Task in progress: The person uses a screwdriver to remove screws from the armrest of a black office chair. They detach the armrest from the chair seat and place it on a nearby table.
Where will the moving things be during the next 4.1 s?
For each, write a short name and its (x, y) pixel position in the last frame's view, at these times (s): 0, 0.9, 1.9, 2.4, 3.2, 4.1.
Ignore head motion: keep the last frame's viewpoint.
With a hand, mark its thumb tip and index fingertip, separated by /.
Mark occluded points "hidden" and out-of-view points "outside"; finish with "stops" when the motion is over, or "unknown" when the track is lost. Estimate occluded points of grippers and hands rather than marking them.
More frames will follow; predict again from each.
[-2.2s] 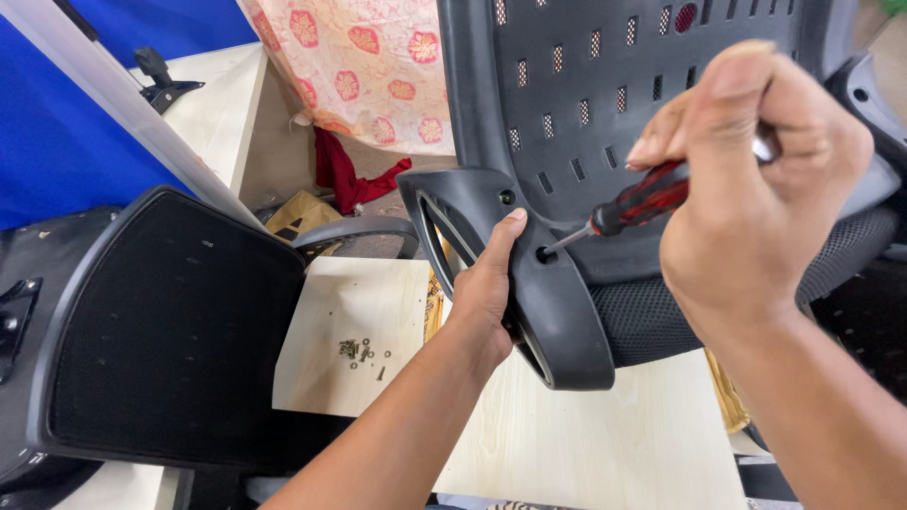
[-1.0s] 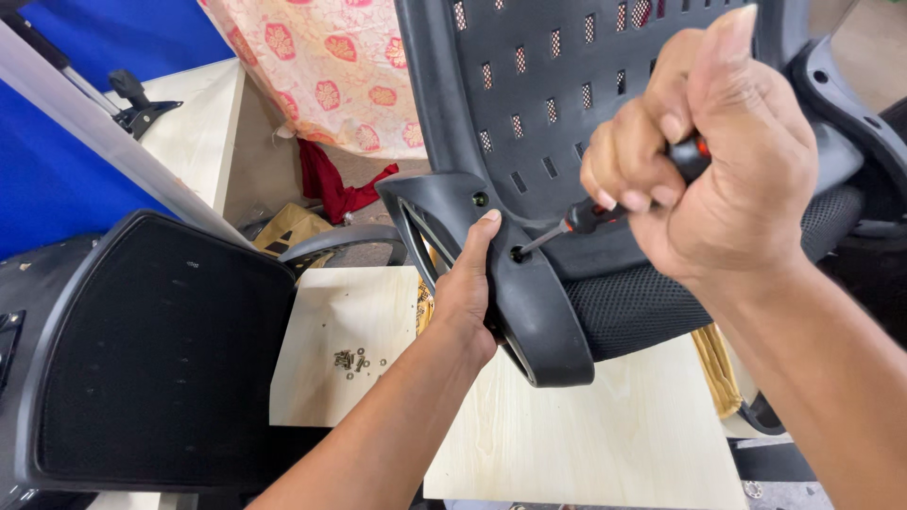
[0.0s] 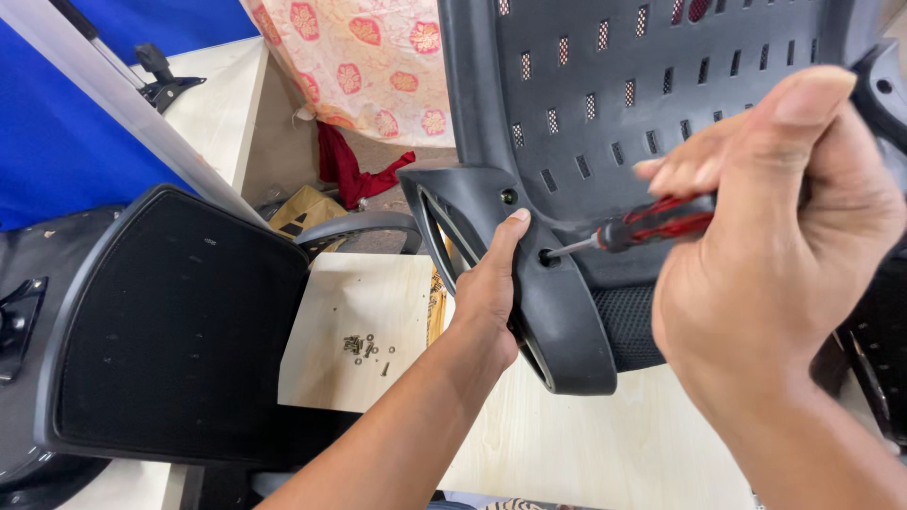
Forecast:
red and black screwdriver: (649, 224) (667, 209) (644, 241) (663, 266) (654, 205) (595, 290)
right hand: (768, 135)/(697, 220) (776, 62)/(733, 144) (653, 208)/(699, 237) (681, 260)/(679, 261) (751, 66)/(724, 138) (672, 192)/(662, 221)

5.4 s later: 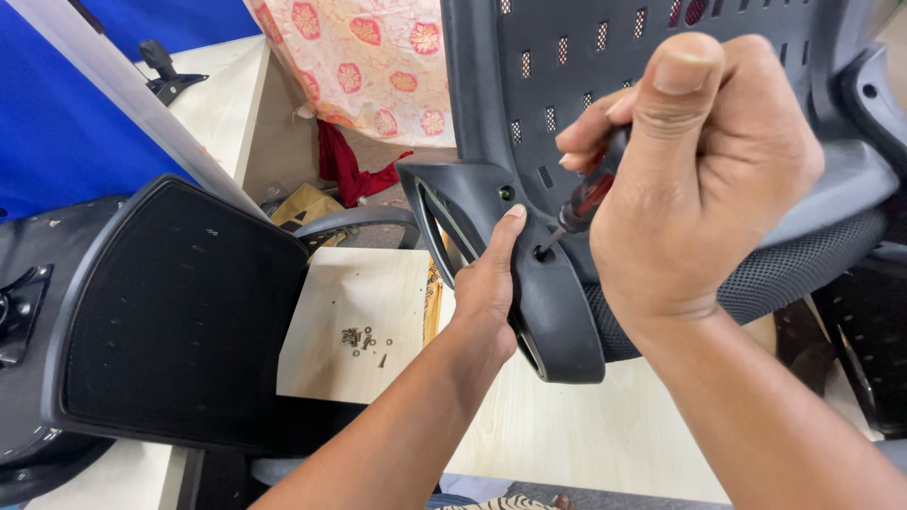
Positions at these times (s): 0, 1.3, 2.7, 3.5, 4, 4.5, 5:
red and black screwdriver: (590, 191) (615, 234) (643, 193) (612, 216) (614, 254) (664, 231) (684, 255)
right hand: (670, 100)/(633, 140) (756, 109)/(702, 218) (773, 79)/(675, 164) (678, 82)/(651, 182) (694, 195)/(664, 233) (696, 160)/(701, 215) (701, 283)/(679, 237)

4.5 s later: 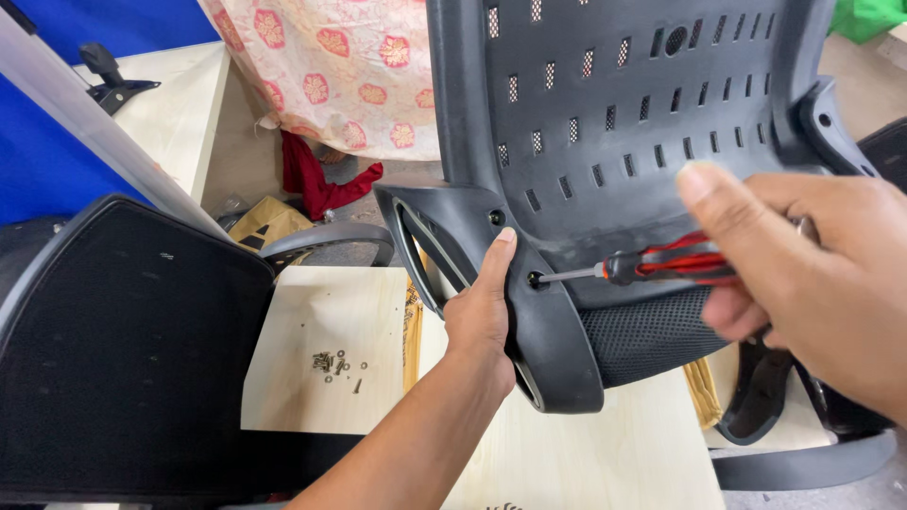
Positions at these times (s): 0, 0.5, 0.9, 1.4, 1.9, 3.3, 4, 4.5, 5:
red and black screwdriver: (659, 264) (679, 288) (651, 288) (656, 281) (658, 281) (646, 274) (643, 279) (727, 255) (650, 288)
right hand: (692, 195)/(694, 247) (697, 317)/(674, 269) (700, 260)/(697, 242) (704, 265)/(701, 265) (704, 257)/(707, 256) (691, 241)/(710, 233) (672, 250)/(656, 235) (820, 225)/(798, 213) (697, 262)/(688, 263)

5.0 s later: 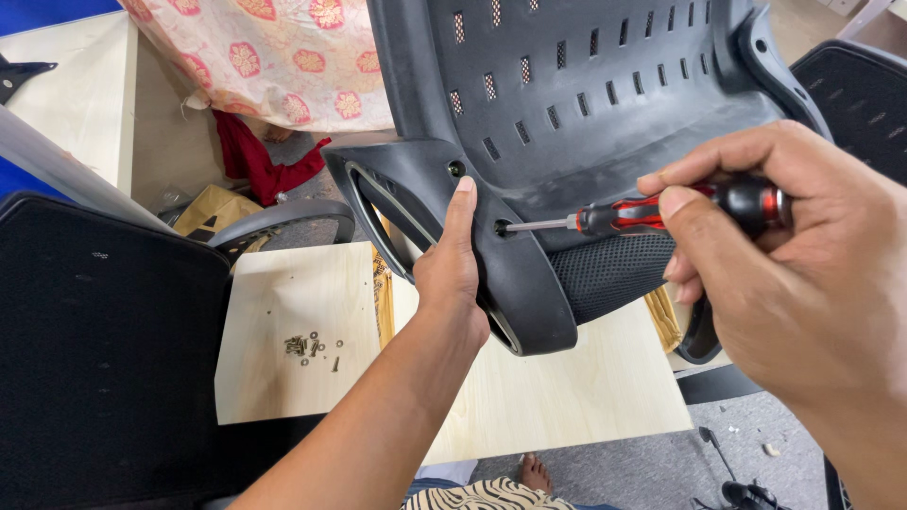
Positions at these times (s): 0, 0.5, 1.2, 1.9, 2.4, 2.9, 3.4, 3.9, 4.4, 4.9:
red and black screwdriver: (633, 215) (635, 193) (617, 206) (632, 215) (782, 138) (562, 243) (605, 277) (591, 267) (687, 173) (634, 183)
right hand: (678, 181)/(669, 184) (670, 184)/(677, 165) (678, 212)/(658, 181) (652, 193)/(671, 173) outside/(851, 92) (522, 237)/(520, 226) (519, 259)/(508, 235) (520, 247)/(530, 246) (778, 107)/(799, 85) (684, 134)/(717, 148)

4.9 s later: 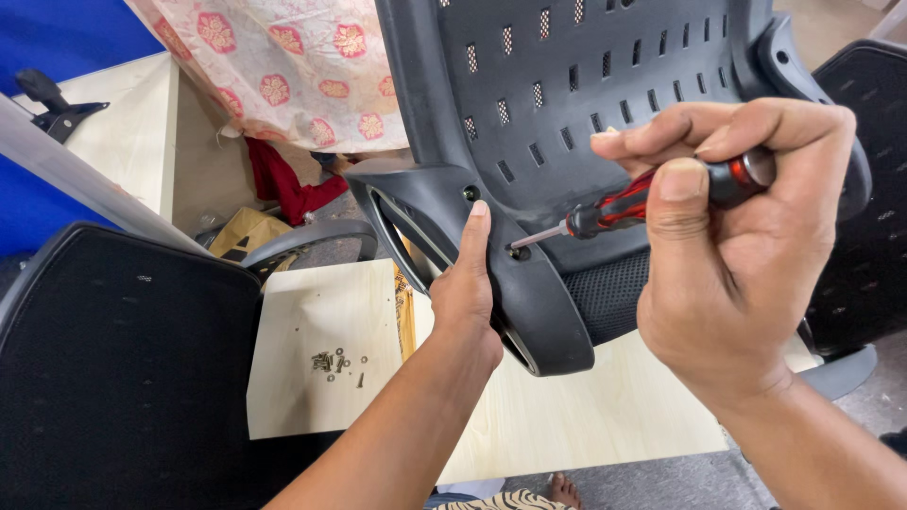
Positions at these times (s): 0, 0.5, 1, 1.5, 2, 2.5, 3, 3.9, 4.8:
red and black screwdriver: (626, 205) (602, 278) (630, 253) (641, 236) (638, 259) (630, 272) (625, 269) (620, 258) (613, 280)
left hand: (481, 206)/(497, 242) (480, 206)/(492, 240) (478, 203)/(494, 239) (475, 201)/(489, 234) (474, 198)/(493, 231) (475, 200)/(490, 231) (477, 200)/(487, 236) (472, 196)/(487, 227) (477, 197)/(493, 226)
right hand: (671, 158)/(706, 170) (577, 313)/(650, 285) (663, 246)/(710, 233) (689, 242)/(700, 229) (652, 275)/(691, 246) (657, 277)/(676, 257) (654, 273)/(670, 259) (660, 269)/(668, 233) (643, 305)/(647, 270)

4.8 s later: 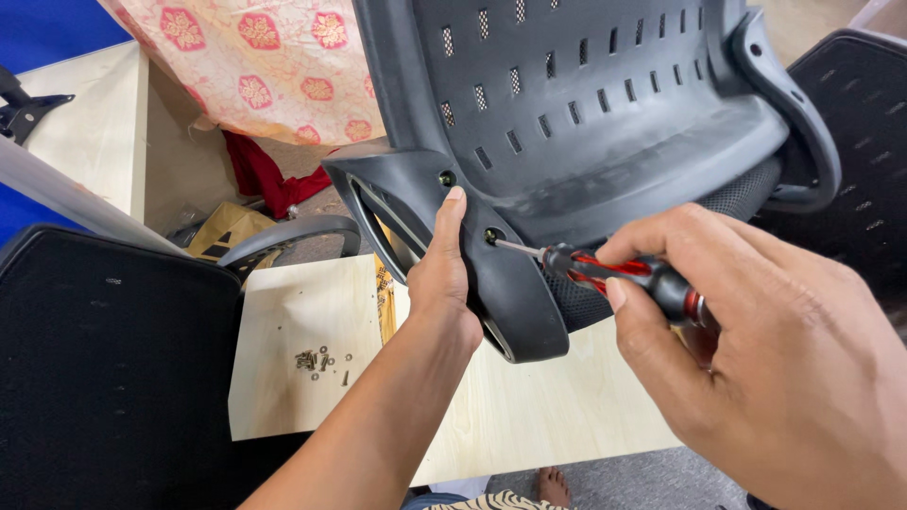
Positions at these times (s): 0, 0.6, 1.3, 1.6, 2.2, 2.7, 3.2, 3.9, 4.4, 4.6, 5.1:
red and black screwdriver: (592, 269) (621, 253) (630, 276) (629, 274) (622, 280) (633, 259) (640, 255) (649, 253) (646, 243) stops
left hand: (459, 190)/(477, 220) (471, 195)/(481, 233) (475, 196)/(488, 232) (473, 196)/(485, 227) (477, 194)/(491, 229) (482, 199)/(486, 233) (486, 199)/(492, 232) (484, 198)/(489, 233) (484, 198)/(487, 225) (485, 200)/(486, 229) (486, 189)/(492, 223)
right hand: (622, 294)/(626, 259) (661, 241)/(689, 241) (679, 286)/(694, 271) (687, 286)/(699, 279) (656, 301)/(681, 281) (674, 263)/(674, 247) (687, 249)/(691, 225) (705, 238)/(696, 201) (710, 223)/(697, 208) (685, 240)/(698, 204) (679, 256)/(681, 234)

